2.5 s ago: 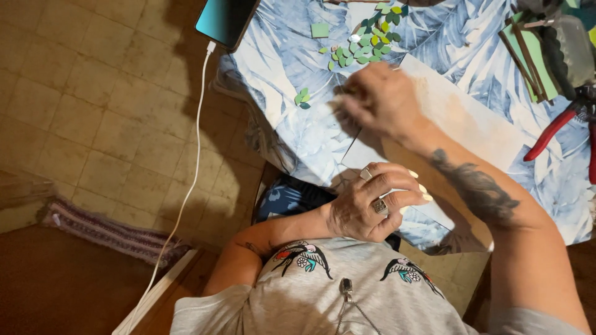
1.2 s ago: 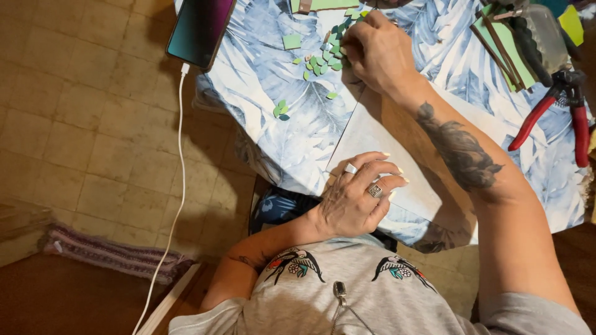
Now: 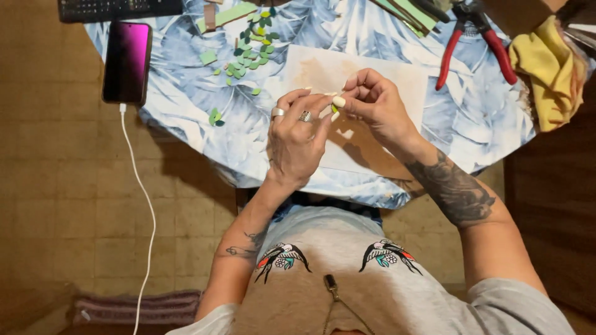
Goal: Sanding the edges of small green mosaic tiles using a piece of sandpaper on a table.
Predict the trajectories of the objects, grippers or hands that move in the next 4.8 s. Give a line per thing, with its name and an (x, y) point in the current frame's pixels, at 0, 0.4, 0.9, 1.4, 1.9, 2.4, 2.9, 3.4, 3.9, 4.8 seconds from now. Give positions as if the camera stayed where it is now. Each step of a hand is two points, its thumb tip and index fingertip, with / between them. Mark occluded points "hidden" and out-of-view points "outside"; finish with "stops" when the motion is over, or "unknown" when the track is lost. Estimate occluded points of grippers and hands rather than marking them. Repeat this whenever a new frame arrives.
lime green leaf-shaped mosaic tile: (334, 108) (348, 117) hidden hidden hidden hidden hidden hidden hidden hidden
left hand: (333, 114)/(332, 99) (348, 122)/(350, 107) (346, 149)/(342, 138) (355, 191)/(353, 153) (360, 196)/(354, 154) (358, 199)/(353, 153) (357, 204)/(353, 159) (357, 207)/(351, 157) (357, 207)/(350, 157) (357, 214)/(351, 156)
right hand: (336, 102)/(345, 87) (351, 108)/(352, 129) (356, 123)/(357, 130) (335, 100)/(338, 109) (393, 156)/(398, 156) (342, 123)/(350, 123) (314, 92)/(322, 90) (379, 155)/(388, 154) (349, 141)/(359, 141) (384, 152)/(391, 155)

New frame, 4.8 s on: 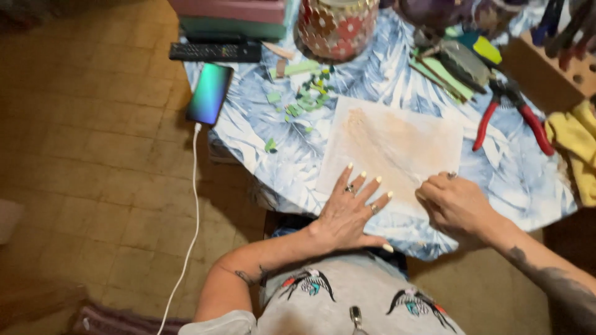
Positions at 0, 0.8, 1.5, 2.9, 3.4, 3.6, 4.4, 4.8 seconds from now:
left hand: (390, 250)/(389, 195) (390, 248)/(390, 196) (392, 249)/(392, 195) (396, 171)/(407, 156) (390, 206)/(394, 179) (383, 213)/(386, 186) (385, 232)/(385, 194) (387, 236)/(384, 194)
right hand: (420, 198)/(426, 201) (404, 191)/(412, 192) (412, 193)/(418, 195) (403, 159)/(408, 176) (419, 186)/(430, 187) (406, 177)/(411, 179) (389, 169)/(398, 175) (401, 190)/(406, 190)

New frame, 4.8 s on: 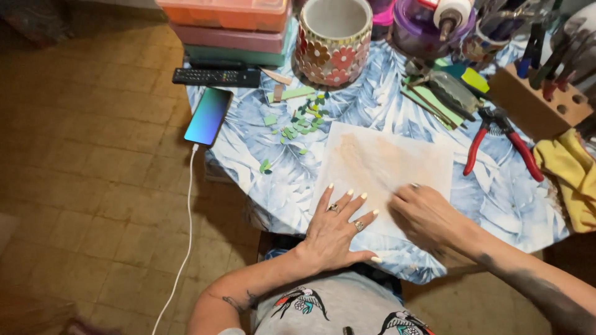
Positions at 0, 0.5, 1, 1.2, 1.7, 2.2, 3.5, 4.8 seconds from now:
left hand: (377, 259)/(375, 216) (379, 260)/(376, 213) (378, 263)/(374, 213) (379, 259)/(375, 212) (377, 229)/(373, 200) (390, 199)/(398, 185) (387, 257)/(385, 213) (387, 258)/(382, 214)
right hand: (391, 212)/(396, 213) (350, 152)/(353, 152) (379, 197)/(383, 194) (342, 144)/(349, 144) (434, 206)/(433, 199) (399, 190)/(400, 202) (420, 226)/(426, 226) (405, 205)/(411, 202)

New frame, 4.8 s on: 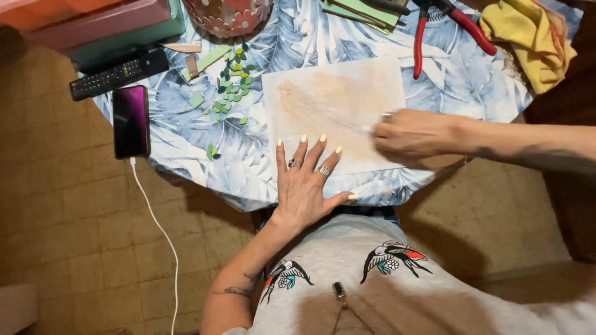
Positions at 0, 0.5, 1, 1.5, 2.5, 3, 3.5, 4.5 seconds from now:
lime green leaf-shaped mosaic tile: hidden (339, 138) (336, 140) (335, 143) (333, 148) (322, 147) hidden hidden
left hand: (355, 196)/(338, 154) (331, 148)/(337, 127) (328, 147)/(336, 130) (340, 184)/(334, 160) (327, 159)/(334, 137) (317, 160)/(317, 148) (331, 178)/(320, 155) (338, 196)/(326, 163)
right hand: (359, 135)/(365, 130) (341, 134)/(342, 150) (337, 133)/(334, 148) (333, 140)/(338, 138) (333, 143)/(336, 152) (331, 135)/(328, 153) (343, 148)/(347, 145) (360, 153)/(362, 146)

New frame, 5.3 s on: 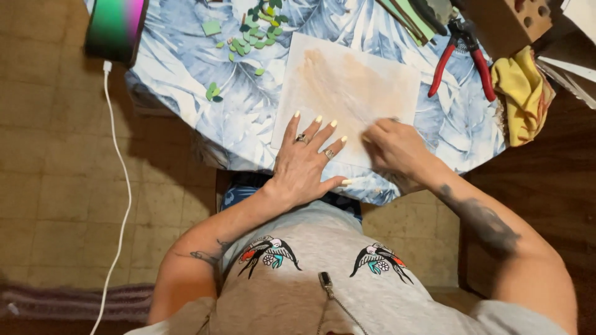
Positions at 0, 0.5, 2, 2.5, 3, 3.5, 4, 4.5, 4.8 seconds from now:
left hand: (349, 182)/(343, 142) (350, 180)/(343, 141) (357, 157)/(358, 128) (350, 174)/(351, 139) (355, 179)/(350, 139) (352, 177)/(347, 139) (360, 139)/(372, 113) (361, 139)/(370, 123) (361, 155)/(361, 131)
right hand: (366, 143)/(371, 140) (359, 140)/(363, 136) (377, 140)/(384, 140) (318, 54)/(326, 59) (366, 142)/(369, 139) (358, 133)/(361, 130) (376, 129)/(372, 139) (372, 125)/(371, 142) (378, 145)/(385, 144)

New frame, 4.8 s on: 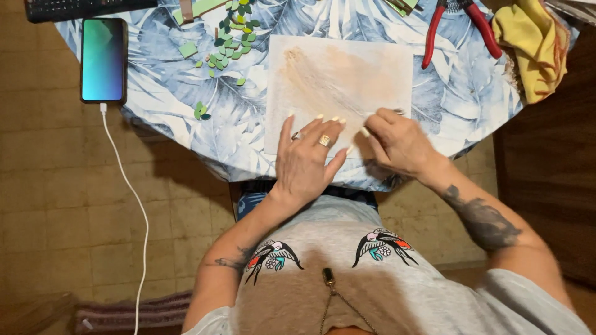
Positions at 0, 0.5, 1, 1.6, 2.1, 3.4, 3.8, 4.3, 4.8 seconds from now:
left hand: (347, 151)/(343, 126) (341, 172)/(337, 138) (346, 180)/(335, 140) (348, 182)/(335, 142) (347, 180)/(335, 141) (348, 138)/(355, 125) (340, 165)/(333, 134) (342, 175)/(330, 136) (344, 178)/(330, 137)
right hand: (366, 135)/(374, 133) (284, 49)/(299, 58) (376, 143)/(380, 142) (352, 132)/(353, 130) (272, 72)/(287, 68) (357, 128)/(359, 140) (382, 131)/(391, 130) (318, 102)/(324, 101) (290, 81)/(296, 79)

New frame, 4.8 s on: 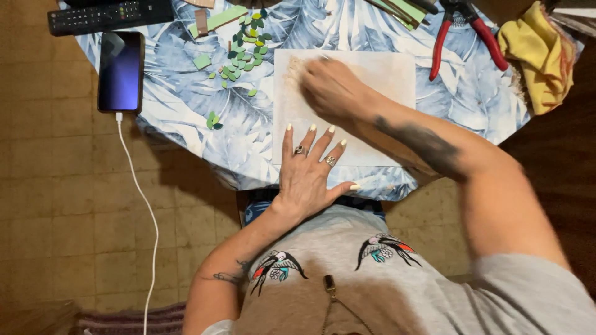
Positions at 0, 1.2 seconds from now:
left hand: (356, 185)/(342, 145) (359, 123)/(367, 129)
right hand: (302, 90)/(308, 88) (369, 132)/(361, 139)

